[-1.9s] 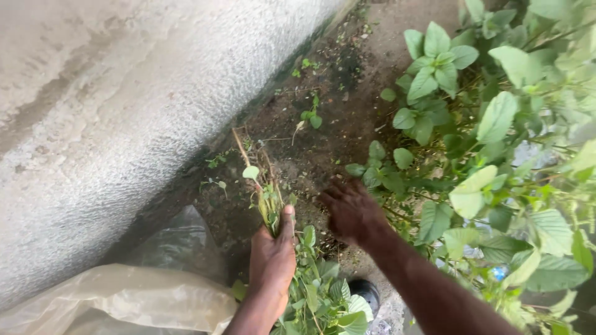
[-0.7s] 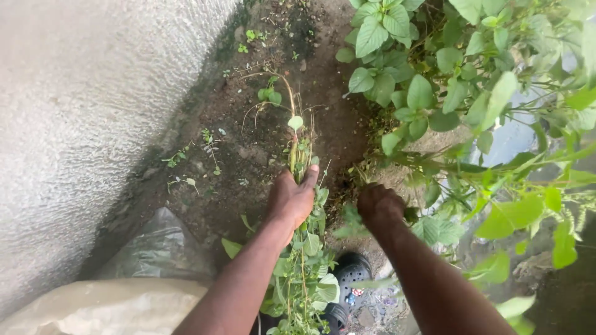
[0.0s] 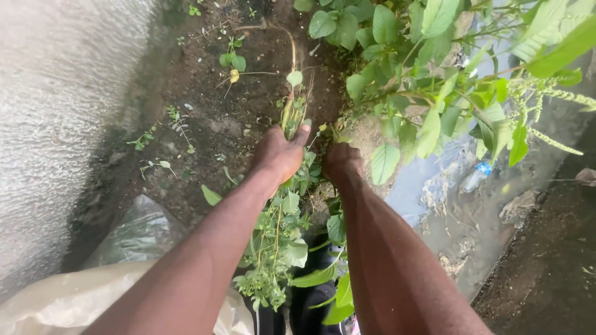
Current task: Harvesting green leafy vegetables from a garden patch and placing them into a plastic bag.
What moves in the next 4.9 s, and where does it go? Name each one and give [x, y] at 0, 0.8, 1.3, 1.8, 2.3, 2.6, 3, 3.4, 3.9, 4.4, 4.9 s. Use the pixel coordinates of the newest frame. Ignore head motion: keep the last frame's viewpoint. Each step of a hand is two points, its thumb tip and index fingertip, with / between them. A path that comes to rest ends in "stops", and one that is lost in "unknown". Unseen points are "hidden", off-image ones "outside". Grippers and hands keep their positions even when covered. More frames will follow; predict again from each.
bunch of leafy greens with roots: [285, 186] [272, 180] [264, 174] [274, 184] [257, 155] [268, 156] [267, 159] [272, 155] [277, 153] [277, 156] [276, 158]
leafy green plant with long root: [339, 228] [309, 241] [321, 205] hidden hidden hidden hidden hidden hidden hidden hidden
left hand: [305, 127]/[291, 144] [292, 119]/[279, 136] [283, 113]/[269, 134] [308, 130]/[288, 148] [288, 96]/[281, 106] [299, 91]/[290, 99] [298, 97]/[286, 106] [300, 94]/[286, 103] [305, 86]/[297, 113] [302, 88]/[283, 101] [298, 90]/[289, 105]
right hand: [331, 158]/[336, 166] [304, 172]/[306, 181] [359, 121]/[315, 127] [290, 154]/[308, 137] [331, 140]/[341, 134] [328, 157]/[363, 139] [336, 148]/[339, 148] [336, 134]/[331, 156] [318, 99]/[296, 117] [319, 121]/[320, 121] [309, 152]/[300, 138]

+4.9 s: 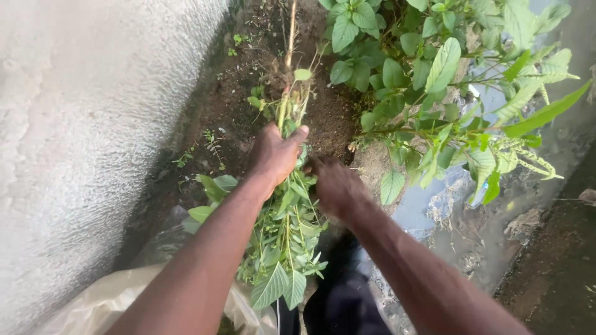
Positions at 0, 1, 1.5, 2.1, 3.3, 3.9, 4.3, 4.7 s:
bunch of leafy greens with roots: [283, 191] [281, 194] [287, 193] [289, 190] [283, 185] [289, 167] [291, 167] [294, 171]
leafy green plant: [419, 149] [354, 226] [358, 222] [345, 249] [353, 236] hidden hidden hidden
slender green plant with seed spikes: hidden [461, 148] [461, 148] [461, 148] [461, 148] [461, 148] [442, 153] [356, 186]
left hand: [303, 128]/[295, 140] [302, 136]/[293, 146] [315, 133]/[303, 144] [313, 132]/[301, 142] [309, 114]/[297, 126] [300, 101]/[298, 117] [309, 108]/[302, 125] [312, 105]/[302, 122]
right hand: [315, 181]/[307, 168] [353, 159]/[357, 169] [354, 156]/[359, 167] [347, 178]/[348, 197] [298, 153]/[337, 125] [362, 142]/[361, 127] [367, 132]/[374, 122] [340, 136]/[345, 142]

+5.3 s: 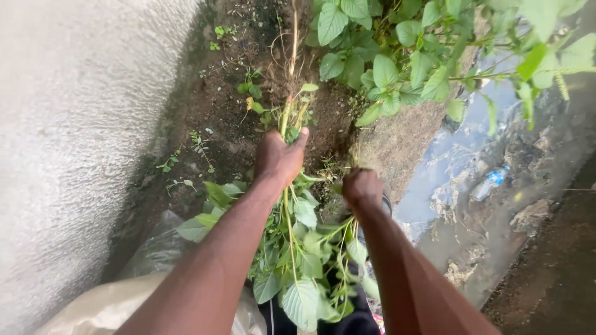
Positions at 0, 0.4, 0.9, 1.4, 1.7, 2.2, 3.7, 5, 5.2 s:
bunch of leafy greens with roots: [287, 191] [285, 196] [271, 194] [251, 187] [258, 178] [263, 170] [293, 182] [312, 157] [322, 133]
slender green plant with seed spikes: [350, 228] [337, 225] hidden hidden hidden hidden hidden hidden hidden
leafy green plant: hidden hidden [416, 30] [416, 30] [416, 30] [416, 30] [375, 197] [387, 233] hidden
left hand: [304, 132]/[297, 148] [310, 133]/[297, 159] [294, 131]/[284, 156] [290, 132]/[264, 143] [290, 124]/[271, 139] [281, 107]/[269, 121] [320, 129]/[305, 141] [347, 89]/[325, 110] [370, 67]/[317, 74]
right hand: [354, 166]/[353, 182] [351, 159]/[325, 161] [281, 172]/[314, 132] [371, 171]/[366, 160] [348, 196]/[340, 189] [333, 150]/[313, 129] [369, 132]/[365, 147] [369, 95]/[336, 108] [348, 90]/[353, 64]

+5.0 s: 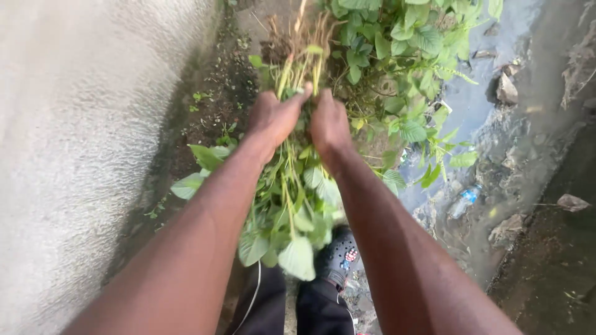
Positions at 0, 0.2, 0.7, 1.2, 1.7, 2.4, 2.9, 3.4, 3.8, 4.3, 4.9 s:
bunch of leafy greens with roots: [285, 154] [290, 129] [270, 128] [256, 130] [265, 139] [270, 151] [288, 159] [259, 153] [256, 135] [259, 128] [257, 120]
leafy green plant: hidden hidden [379, 166] [396, 146] [337, 177] [321, 210] [332, 163] hidden hidden hidden hidden
left hand: [307, 90]/[292, 112] [319, 66]/[282, 81] [290, 81]/[273, 85] [287, 86]/[270, 91] [294, 96]/[275, 98] [296, 100]/[283, 106] [329, 80]/[307, 95] [283, 101]/[267, 123] [285, 92]/[268, 101] [289, 88]/[276, 99] [287, 78]/[270, 98]
right hand: [327, 95]/[302, 111] [306, 88]/[310, 70] [348, 105]/[345, 95] [342, 133]/[355, 113] [334, 111]/[336, 128] [335, 152]/[329, 170] [321, 110]/[309, 123] [336, 144]/[329, 139] [351, 148]/[353, 146] [333, 125]/[345, 125] [321, 122]/[325, 135]

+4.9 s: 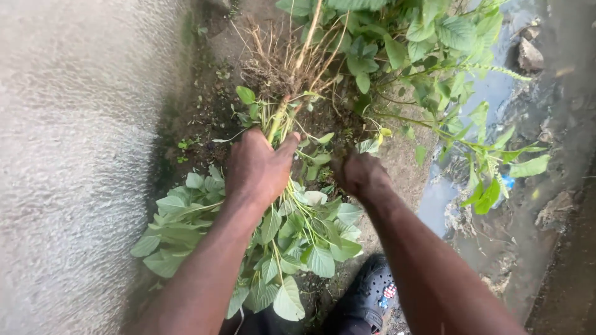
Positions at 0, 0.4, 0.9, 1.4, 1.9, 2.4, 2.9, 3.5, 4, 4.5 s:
bunch of leafy greens with roots: [268, 191] [270, 199] [271, 192] [274, 193] [323, 200] [341, 214] [302, 207] [346, 187] [356, 136] [379, 130]
left hand: [294, 135]/[278, 158] [300, 141]/[284, 161] [297, 138]/[283, 164] [293, 141]/[276, 171] [359, 94]/[274, 110] [347, 140]/[333, 170] [317, 138]/[297, 170] [383, 100]/[364, 126] outside/[384, 58] outside/[401, 41]
right hand: [335, 152]/[340, 163] [343, 156]/[335, 150] [330, 155]/[341, 152] [373, 132]/[369, 148] [351, 127]/[347, 139] [368, 180]/[362, 176] [427, 192]/[416, 177] [420, 136]/[412, 115] [486, 90]/[466, 59] outside

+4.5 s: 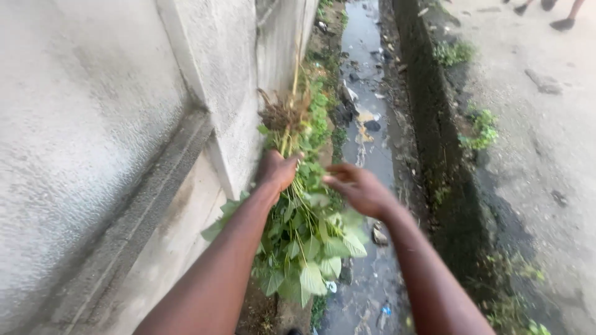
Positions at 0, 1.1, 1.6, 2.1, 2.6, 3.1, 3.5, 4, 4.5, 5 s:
bunch of leafy greens with roots: [289, 195] [286, 199] [284, 198] [277, 183] [281, 184] [283, 189] [275, 194] [267, 212] [258, 214] [253, 200]
left hand: [299, 154]/[290, 171] [297, 162]/[288, 174] [297, 162]/[288, 175] [285, 147]/[278, 160] [287, 145]/[282, 157] [289, 152]/[283, 163] [282, 158]/[277, 172] [278, 183]/[269, 194] [271, 189]/[263, 199] [263, 180]/[255, 190]
right hand: [339, 168]/[338, 165] [332, 185]/[334, 182] [341, 190]/[343, 186] [346, 198]/[347, 195] [329, 184]/[330, 183] [312, 174]/[314, 173] [312, 182]/[314, 181] [320, 185]/[323, 185] [306, 216]/[305, 217] [283, 220]/[272, 215]

